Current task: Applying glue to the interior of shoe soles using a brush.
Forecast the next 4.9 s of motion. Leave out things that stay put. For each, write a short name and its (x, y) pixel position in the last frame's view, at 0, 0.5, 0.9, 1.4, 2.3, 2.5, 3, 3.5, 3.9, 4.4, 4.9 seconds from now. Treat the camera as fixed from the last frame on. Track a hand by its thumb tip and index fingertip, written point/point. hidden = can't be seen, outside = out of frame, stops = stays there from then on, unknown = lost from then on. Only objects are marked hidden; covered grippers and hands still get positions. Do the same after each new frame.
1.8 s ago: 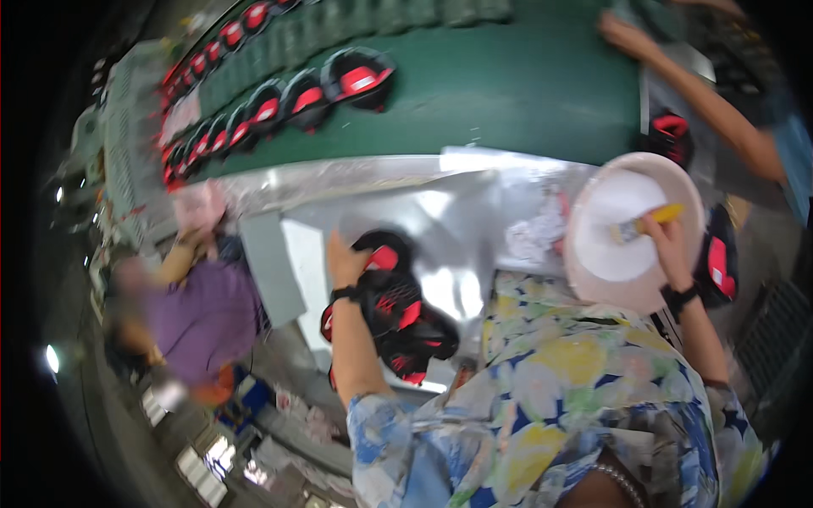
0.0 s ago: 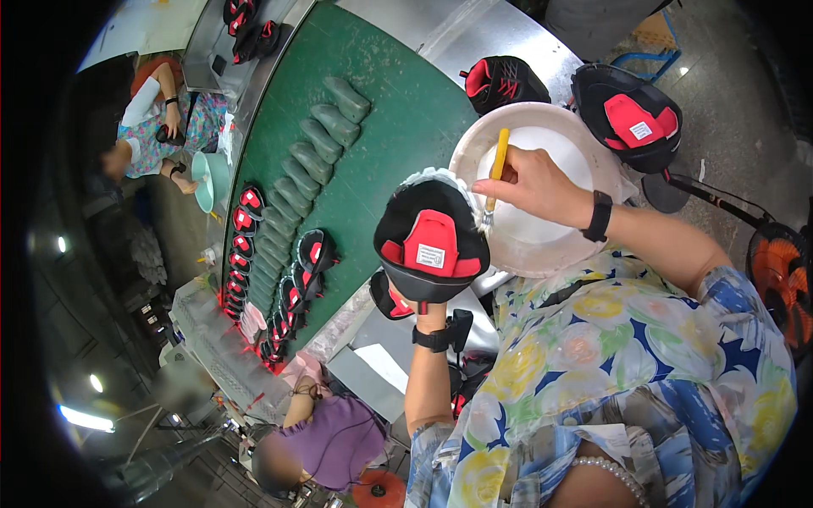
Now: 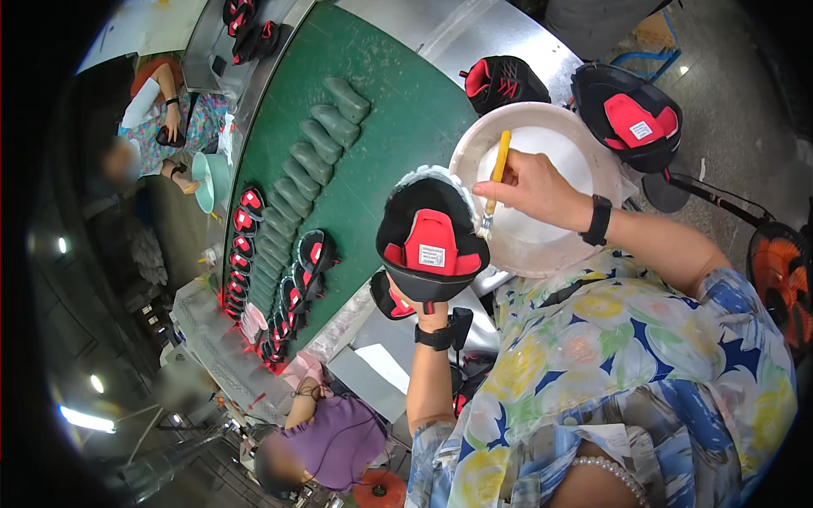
yellow-handled glue brush: (497, 182) (504, 177) (472, 211) (495, 186) (537, 159) (557, 163) (578, 134) (532, 182) (559, 168) (529, 127) (555, 158)
black and red shoe upper: (433, 236) (442, 252) (471, 258) (477, 259) (404, 224) (364, 227) (332, 231) stops
black and red shoe upper: (391, 296) (391, 296) (391, 296) (391, 296) (391, 296) (391, 296) (391, 296) (428, 267) (458, 267) (492, 208) (497, 177)
left hand: (432, 247)/(409, 230) (412, 253)/(419, 239) (449, 249)/(479, 241) (432, 248)/(440, 231) (410, 245)/(400, 239) (373, 241)/(361, 235) (394, 278)/(379, 272) (495, 287)/(481, 271) (457, 280)/(457, 266) (475, 242)/(460, 219) (467, 211)/(452, 195)
right hand: (479, 192)/(494, 181) (490, 193)/(494, 180) (469, 232)/(470, 210) (496, 208)/(498, 192) (531, 165)/(534, 162) (551, 164)/(553, 161) (569, 134)/(574, 136) (531, 186)/(534, 179) (557, 181)/(561, 171) (524, 147)/(529, 130) (543, 155)/(546, 157)

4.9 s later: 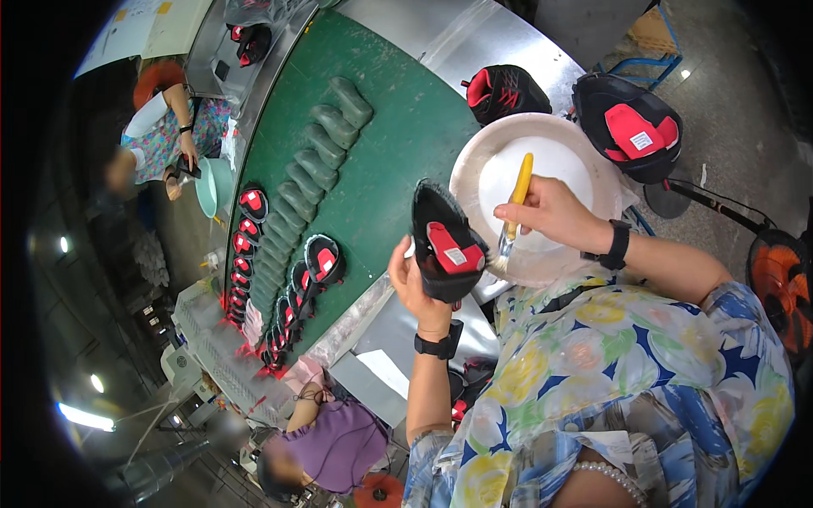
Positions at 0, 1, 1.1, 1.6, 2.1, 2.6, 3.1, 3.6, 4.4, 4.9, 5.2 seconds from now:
yellow-handled glue brush: (514, 212) (492, 209) (484, 223) (513, 208) (529, 219) (496, 197) (563, 162) (571, 151) (559, 181) (531, 210) (538, 167)
black and red shoe upper: (447, 244) (482, 281) (479, 279) (449, 265) (427, 248) (442, 241) (361, 231) (336, 236) stops
black and red shoe upper: hidden hidden hidden hidden hidden hidden hidden (452, 370) (466, 296) (469, 296) (463, 275)
left hand: (432, 260)/(417, 247) (444, 272)/(461, 252) (442, 273)/(453, 252) (428, 273)/(411, 253) (431, 260)/(389, 251) (444, 252)/(412, 236) (366, 244)/(360, 237) (382, 322)/(366, 325) (490, 312)/(484, 299) (463, 300)/(449, 287) (445, 292)/(436, 275)
right hand: (500, 211)/(507, 210) (489, 233)/(492, 216) (487, 240)/(490, 222) (505, 230)/(508, 216) (513, 229)/(517, 219) (493, 209)/(499, 199) (556, 160)/(560, 156) (568, 151)/(570, 148) (555, 183)/(558, 178) (535, 211)/(532, 202) (537, 182)/(538, 173)

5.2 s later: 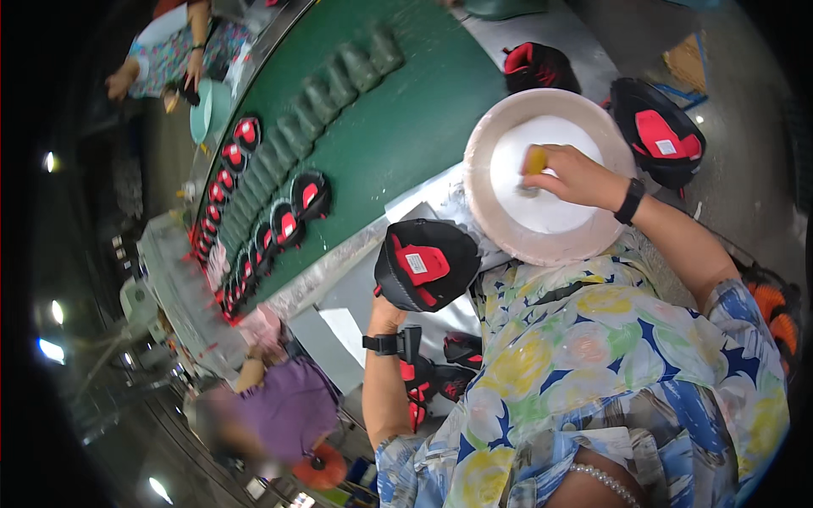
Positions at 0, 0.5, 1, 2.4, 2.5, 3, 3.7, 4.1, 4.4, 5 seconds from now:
yellow-handled glue brush: (532, 169) (537, 167) (545, 168) (539, 162) (553, 164) (582, 174) (579, 135) (573, 167) (564, 159) (556, 146)
black and red shoe upper: (427, 264) (457, 209) (458, 224) (485, 223) (476, 221) (344, 184) (310, 188) stops
black and red shoe upper: (387, 367) (387, 367) (387, 367) (387, 367) (387, 367) (387, 367) (387, 367) (375, 314) (454, 255) (465, 234)
left hand: (404, 278)/(400, 257) (448, 237)/(417, 217) (422, 222)/(419, 205) (448, 218)/(445, 196) (449, 220)/(431, 197) (354, 201)/(342, 194) (370, 348)/(351, 350) (394, 325)/(378, 323) (476, 290)/(464, 277) (423, 237)/(432, 221)
right hand: (528, 185)/(531, 176) (522, 172)/(534, 164) (534, 178)/(537, 166) (533, 184)/(541, 169) (547, 181)/(553, 169) (581, 174)/(583, 172) (576, 131)/(575, 127) (568, 168)/(570, 164) (556, 162)/(561, 158) (553, 163)/(556, 153)

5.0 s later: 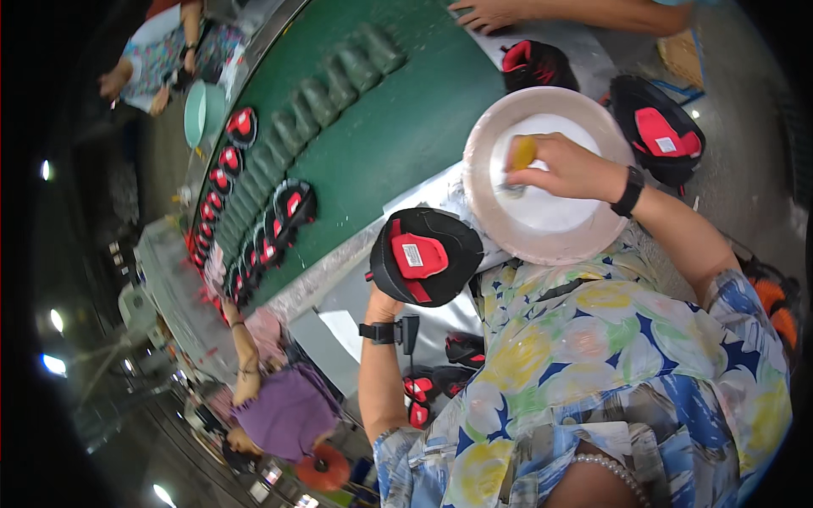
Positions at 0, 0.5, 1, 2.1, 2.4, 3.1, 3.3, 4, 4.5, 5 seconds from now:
yellow-handled glue brush: (518, 163) (528, 166) (545, 169) (518, 158) (556, 150) (606, 163) (578, 153) (576, 171) (558, 121) (568, 152)
black and red shoe upper: (427, 257) (459, 215) (454, 235) (478, 236) (367, 208) (310, 185) stops
black and red shoe upper: hidden hidden hidden (408, 186) (408, 186) (408, 186) (409, 192) (459, 219) (505, 204) (490, 162)
left hand: (393, 255)/(404, 236) (455, 236)/(422, 211) (409, 226)/(419, 209) (435, 226)/(445, 203) (377, 232)/(375, 225) (333, 212)/(324, 210) (399, 204)/(388, 201) (457, 218)/(443, 205) (467, 220)/(451, 189) (472, 192)/(437, 172)
right hand: (514, 181)/(519, 169) (515, 171)/(529, 166) (532, 179)/(536, 171) (519, 177)/(522, 162) (551, 154)/(554, 151) (600, 159)/(602, 160) (574, 152)/(581, 152) (572, 182)/(575, 172) (556, 140)/(562, 128) (556, 146)/(564, 156)

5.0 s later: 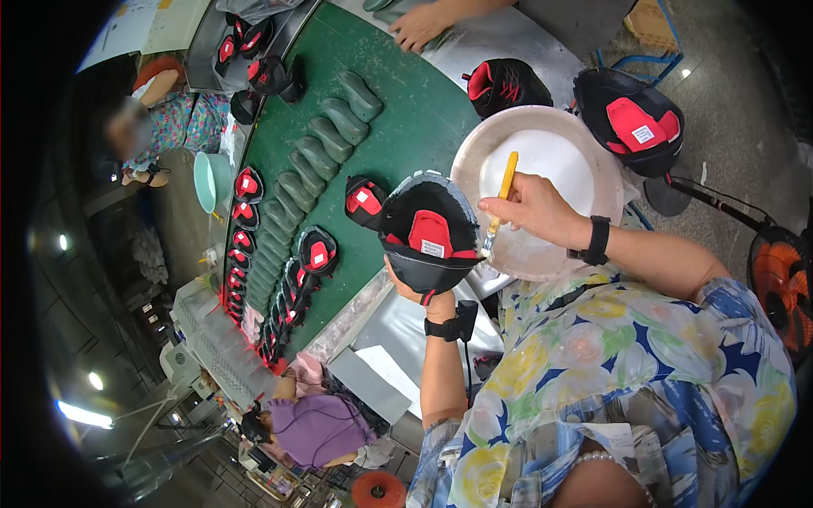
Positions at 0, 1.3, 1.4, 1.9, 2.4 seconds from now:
yellow-handled glue brush: (500, 203) (504, 196) (507, 198) (531, 171) (549, 186)
black and red shoe upper: (429, 235) (475, 267) (459, 254) (365, 250) (341, 243)
left hand: (434, 250)/(398, 244) (461, 265)/(441, 241) (456, 269)/(424, 247) (373, 269)/(358, 265) (350, 273)/(338, 273)
right hand: (484, 204)/(501, 205) (499, 222)/(499, 202) (497, 223)/(500, 206) (525, 174)/(529, 171) (543, 187)/(547, 183)

